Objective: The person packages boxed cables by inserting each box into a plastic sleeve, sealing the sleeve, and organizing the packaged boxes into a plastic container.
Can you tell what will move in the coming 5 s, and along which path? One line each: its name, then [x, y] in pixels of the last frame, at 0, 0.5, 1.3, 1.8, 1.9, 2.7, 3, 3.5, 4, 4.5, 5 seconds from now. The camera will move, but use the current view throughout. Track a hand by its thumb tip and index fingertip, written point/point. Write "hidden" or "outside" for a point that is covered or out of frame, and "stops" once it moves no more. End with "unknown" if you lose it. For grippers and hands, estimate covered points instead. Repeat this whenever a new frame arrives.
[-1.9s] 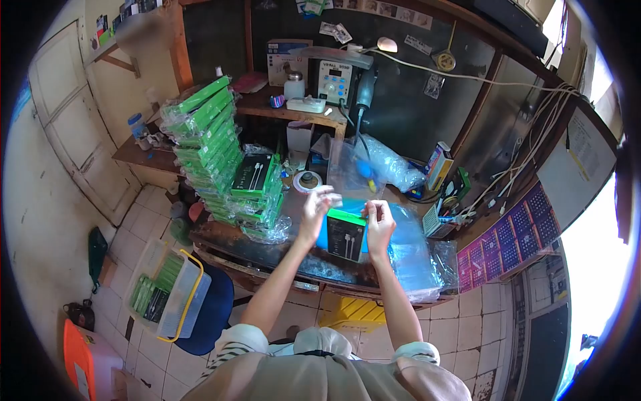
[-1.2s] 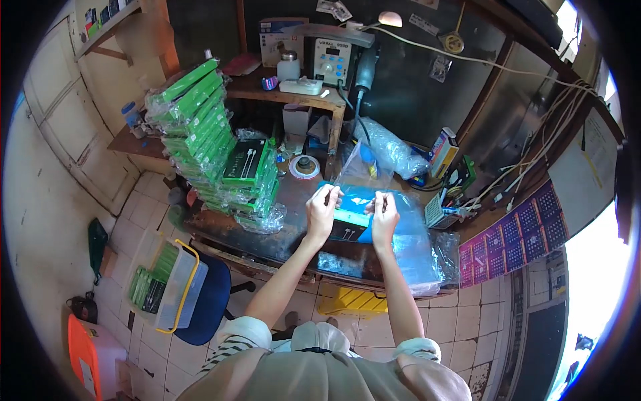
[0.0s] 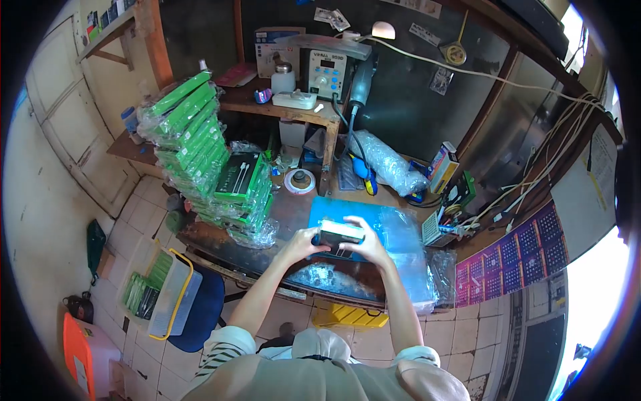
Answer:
green and black cable box: [340, 239] [313, 239] [126, 290] [139, 303] [142, 302] [150, 302] stops
clear plastic sleeve: [340, 237] [312, 236] [125, 291] [138, 304] [140, 302] [148, 301] [146, 300] hidden hidden hidden hidden
green and black cable box: [237, 174] [237, 174] [237, 174] [237, 174] [237, 174] [237, 174] [237, 174] [237, 174] [237, 174] [247, 175] [284, 228]
crinkled clear plastic wrap: [237, 172] [237, 172] [237, 172] [237, 172] [237, 172] [237, 172] [237, 172] [237, 172] [237, 172] [244, 167] [272, 195]
left hand: [329, 249]/[328, 230] [308, 258]/[300, 249] [133, 308]/[123, 299] [134, 317]/[123, 311] [137, 316]/[127, 311] [135, 313]/[122, 306] [138, 313]/[129, 308] [129, 286]/[122, 283] [207, 214]/[200, 200] [237, 206]/[225, 191] [262, 194]/[233, 170]
right hand: [340, 246]/[346, 219] [328, 252]/[327, 251] [139, 292]/[138, 282] [148, 294]/[142, 287] [151, 294]/[144, 287] [163, 296]/[157, 285] [158, 297]/[148, 277] [158, 276]/[153, 261] [265, 205]/[267, 202] [259, 191]/[271, 185] [301, 248]/[312, 234]

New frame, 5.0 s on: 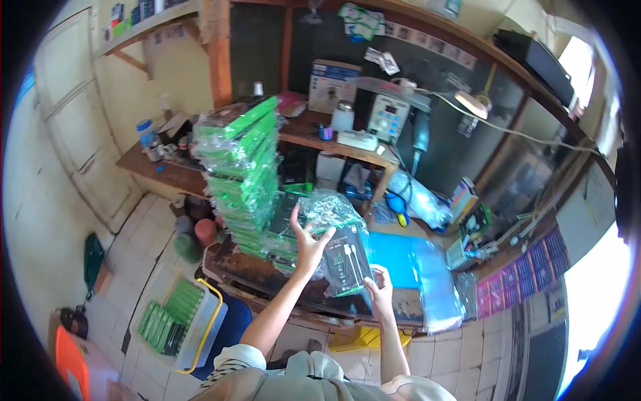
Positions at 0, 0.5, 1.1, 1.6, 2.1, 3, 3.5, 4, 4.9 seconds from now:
green and black cable box: [346, 261] [387, 299] [390, 278] [369, 273] stops
crinkled clear plastic wrap: [335, 231] [374, 280] [379, 280] [434, 273] [468, 252] [429, 276] [442, 266] [452, 232] [444, 214]
left hand: [334, 231]/[299, 205] [352, 266]/[334, 243] [337, 276]/[333, 268] [366, 286]/[349, 262] [408, 289]/[396, 246] [416, 273]/[423, 259] [427, 263]/[427, 258] [435, 231]/[437, 220] [435, 222]/[433, 219]
right hand: [364, 278]/[371, 265] [393, 313]/[418, 299] [428, 278]/[429, 280] [444, 255]/[439, 257] [484, 244]/[473, 242] [420, 279]/[429, 264] [434, 272]/[435, 259] [446, 237]/[445, 230] [439, 216]/[438, 210]

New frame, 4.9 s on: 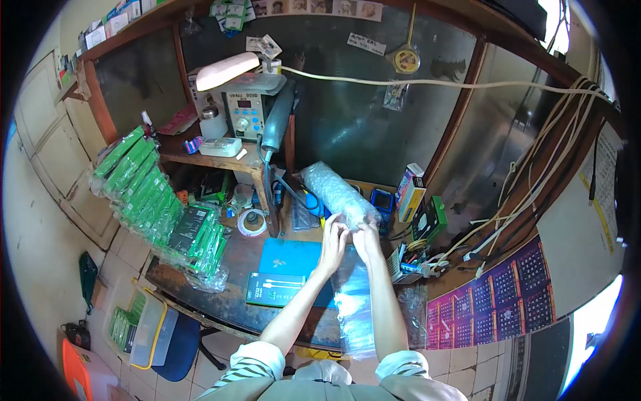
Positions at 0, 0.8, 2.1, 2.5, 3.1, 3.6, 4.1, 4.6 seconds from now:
clear plastic sleeve: hidden hidden [352, 306] [340, 320] [255, 288] [212, 269] [211, 285] [221, 297]
left hand: [346, 230]/[344, 227] [347, 231]/[348, 228] [340, 317]/[339, 296] [302, 307]/[307, 291] [239, 281]/[236, 286] [215, 265]/[208, 274] [212, 262]/[207, 274] [205, 270]/[194, 257]
right hand: [357, 221]/[358, 213] [349, 233]/[344, 216] [363, 303]/[370, 304] [345, 291]/[342, 292] [262, 287]/[278, 278] [220, 285]/[229, 279] [215, 286]/[218, 276] [235, 274]/[237, 275]

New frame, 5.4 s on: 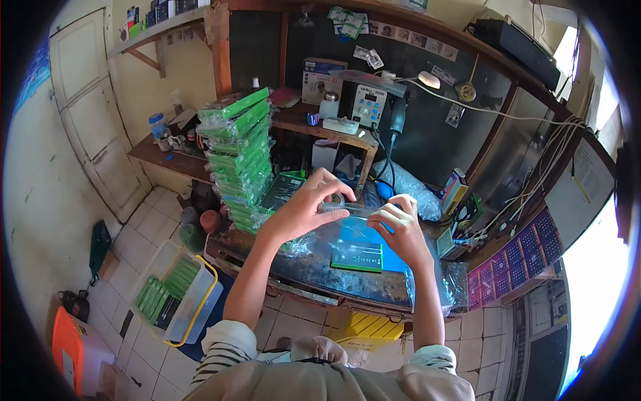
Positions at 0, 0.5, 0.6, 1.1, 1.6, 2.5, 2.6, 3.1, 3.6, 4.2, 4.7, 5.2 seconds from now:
green and black cable box: [357, 256] [357, 256] [357, 256] [357, 256] [357, 258] [428, 192] [429, 191] [402, 194] [398, 202] [396, 200] [389, 203] [382, 209]
clear plastic sleeve: [346, 233] [363, 251] [369, 252] [341, 257] [348, 243] [348, 242] [349, 241] [345, 249] [346, 249] [349, 251] [347, 255] [340, 255]
left hand: [347, 221]/[351, 200] [356, 234]/[356, 223] [358, 233]/[354, 227] [336, 217]/[330, 216] [349, 209]/[346, 204] [358, 212]/[358, 206] [359, 212]/[359, 207] [360, 217]/[361, 211] [354, 212]/[353, 205] [352, 221]/[354, 215] [352, 226]/[351, 220] [343, 227]/[345, 216]
right hand: [372, 226]/[375, 221] [384, 233]/[385, 228] [392, 237]/[394, 230] [371, 240]/[366, 221] [365, 272]/[367, 243] [418, 208]/[414, 201] [405, 202]/[408, 194] [381, 212]/[385, 206] [380, 225]/[385, 217] [390, 227]/[389, 217] [386, 227]/[388, 222] [378, 232]/[379, 220]

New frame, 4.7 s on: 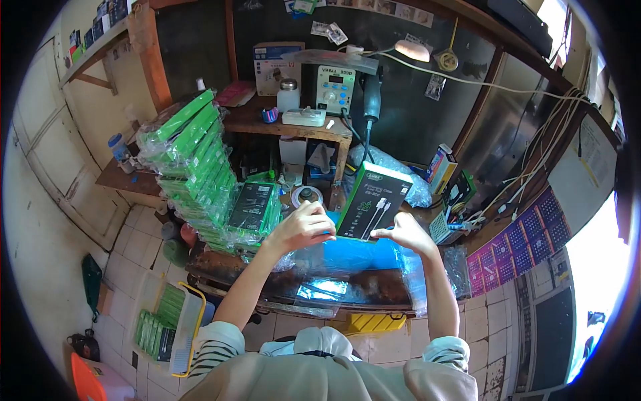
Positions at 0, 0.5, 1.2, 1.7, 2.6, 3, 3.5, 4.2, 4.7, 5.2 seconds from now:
green and black cable box: [374, 203] [366, 212] [366, 209] [352, 213] [345, 223] [333, 231] [328, 242] [319, 236] [345, 243] [347, 242]
clear plastic sleeve: [333, 273] [324, 273] [325, 271] [321, 270] [333, 266] [327, 259] [327, 245] [338, 206] [344, 201] [355, 203]
left hand: [333, 239]/[330, 233] [323, 240]/[323, 230] [331, 236]/[321, 202] [326, 240]/[317, 186] [328, 234]/[324, 195] [322, 218]/[318, 210] [325, 217]/[314, 194] [325, 188]/[329, 191] [331, 214]/[332, 214] [334, 196]/[337, 195]
right hand: [373, 234]/[375, 226] [364, 241]/[363, 226] [359, 245]/[377, 211] [356, 238]/[378, 189] [364, 233]/[372, 196] [358, 221]/[362, 213] [356, 208]/[361, 204] [352, 217]/[351, 211] [361, 203]/[360, 202] [373, 210]/[370, 216]

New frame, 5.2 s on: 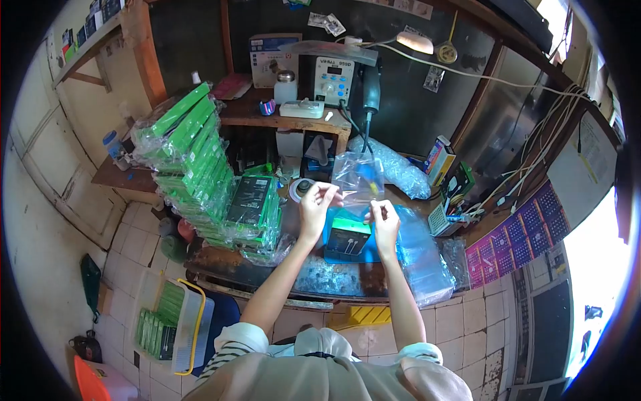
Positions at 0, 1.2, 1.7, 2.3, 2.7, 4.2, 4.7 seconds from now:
green and black cable box: [348, 235] [348, 240] [366, 233] [338, 292] [221, 335] [166, 346] [156, 343]
clear plastic sleeve: [355, 195] [348, 237] [366, 231] [336, 289] [220, 334] [166, 346] [156, 343]
left hand: [334, 189]/[336, 188] [336, 249]/[328, 232] [353, 246]/[344, 236] [338, 324]/[324, 321] [245, 362]/[233, 360] [161, 359]/[156, 356] [162, 349]/[152, 344]
right hand: [373, 203]/[370, 208] [351, 246]/[356, 231] [376, 242]/[378, 241] [359, 308]/[357, 298] [258, 348]/[253, 333] [171, 333]/[165, 325] [170, 307]/[167, 304]

